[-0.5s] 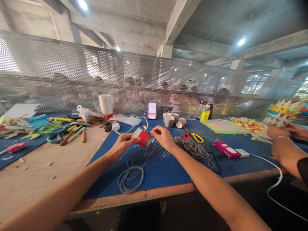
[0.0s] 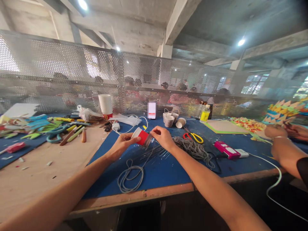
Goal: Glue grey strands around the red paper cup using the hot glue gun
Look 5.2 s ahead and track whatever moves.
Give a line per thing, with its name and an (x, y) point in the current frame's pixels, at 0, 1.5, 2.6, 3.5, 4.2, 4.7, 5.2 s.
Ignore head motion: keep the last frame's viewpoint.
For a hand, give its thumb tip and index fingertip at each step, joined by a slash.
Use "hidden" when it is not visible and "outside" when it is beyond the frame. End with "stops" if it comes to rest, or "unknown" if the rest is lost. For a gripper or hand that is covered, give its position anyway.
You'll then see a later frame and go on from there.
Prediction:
red and white paper cup: (142, 137) (139, 134) (135, 131) (132, 130) stops
blue hot glue gun: hidden hidden hidden (159, 133) (153, 127) (152, 129) (151, 130)
left hand: (142, 138)/(144, 138) (139, 136)/(141, 137) (136, 132)/(138, 130) (133, 130)/(134, 128) stops
right hand: (151, 132)/(152, 134) (147, 134)/(147, 134) (146, 137)/(147, 134) (162, 136)/(163, 132) (149, 131)/(151, 135) (148, 133)/(148, 133) (147, 135)/(148, 134)

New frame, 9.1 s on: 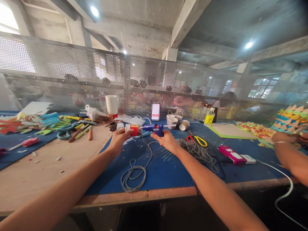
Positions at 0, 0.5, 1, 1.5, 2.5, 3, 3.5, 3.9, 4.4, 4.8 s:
red and white paper cup: (133, 130) (134, 130) (135, 131) (138, 130) (144, 137) stops
blue hot glue gun: (156, 129) (162, 125) (164, 131) (167, 134) hidden hidden hidden hidden hidden hidden
left hand: (135, 129)/(135, 129) (136, 130)/(136, 130) (136, 130)/(137, 130) (138, 130)/(140, 129) (145, 137)/(148, 137) stops
right hand: (151, 135)/(154, 139) (158, 128)/(159, 131) (168, 136)/(169, 131) (149, 137)/(150, 133) (151, 132)/(151, 134) (152, 132)/(153, 134) stops

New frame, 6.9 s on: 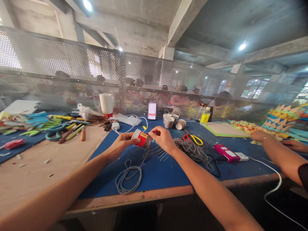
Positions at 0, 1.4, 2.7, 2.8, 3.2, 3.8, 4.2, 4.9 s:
red and white paper cup: (141, 139) (141, 138) (138, 132) (138, 132) (135, 130) stops
blue hot glue gun: hidden hidden hidden hidden (161, 132) (160, 132) (161, 129) (160, 122)
left hand: (141, 140)/(145, 137) (140, 139)/(144, 137) (137, 134)/(139, 133) (137, 134)/(139, 133) (134, 132)/(137, 130) stops
right hand: (150, 133)/(151, 135) (150, 131)/(150, 135) (147, 138)/(147, 134) (147, 138)/(147, 136) (145, 140)/(146, 142) (164, 135)/(165, 133) (165, 132)/(165, 128) (155, 126)/(155, 130)

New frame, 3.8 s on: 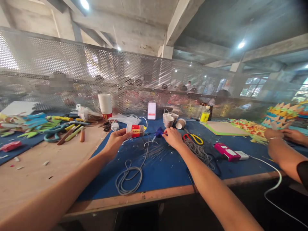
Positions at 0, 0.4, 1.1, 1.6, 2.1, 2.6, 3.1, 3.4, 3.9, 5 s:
blue hot glue gun: (160, 132) (161, 128) (160, 122) (152, 131) stops
right hand: (164, 134)/(165, 132) (165, 131)/(165, 128) (155, 126)/(155, 129) (146, 136)/(149, 134) (146, 136)/(150, 135) stops

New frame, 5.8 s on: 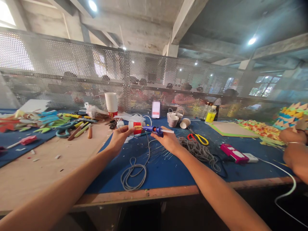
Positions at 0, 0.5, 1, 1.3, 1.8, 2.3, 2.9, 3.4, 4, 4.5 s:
red and white paper cup: (137, 128) (138, 128) (139, 128) (139, 128) (139, 129) (139, 128) (145, 135) stops
blue hot glue gun: (156, 130) (157, 129) (159, 128) (166, 127) (163, 131) (168, 132) hidden hidden hidden hidden
left hand: (137, 127)/(137, 129) (138, 128)/(139, 128) (138, 129)/(140, 129) (137, 129)/(139, 127) (138, 129)/(140, 128) (139, 129)/(141, 127) (144, 134)/(147, 133) (146, 136)/(148, 136) stops
right hand: (152, 135)/(156, 135) (153, 133)/(157, 133) (154, 131)/(158, 131) (161, 129)/(165, 128) (167, 136)/(168, 130) (149, 138)/(149, 134) (153, 129)/(154, 131) stops

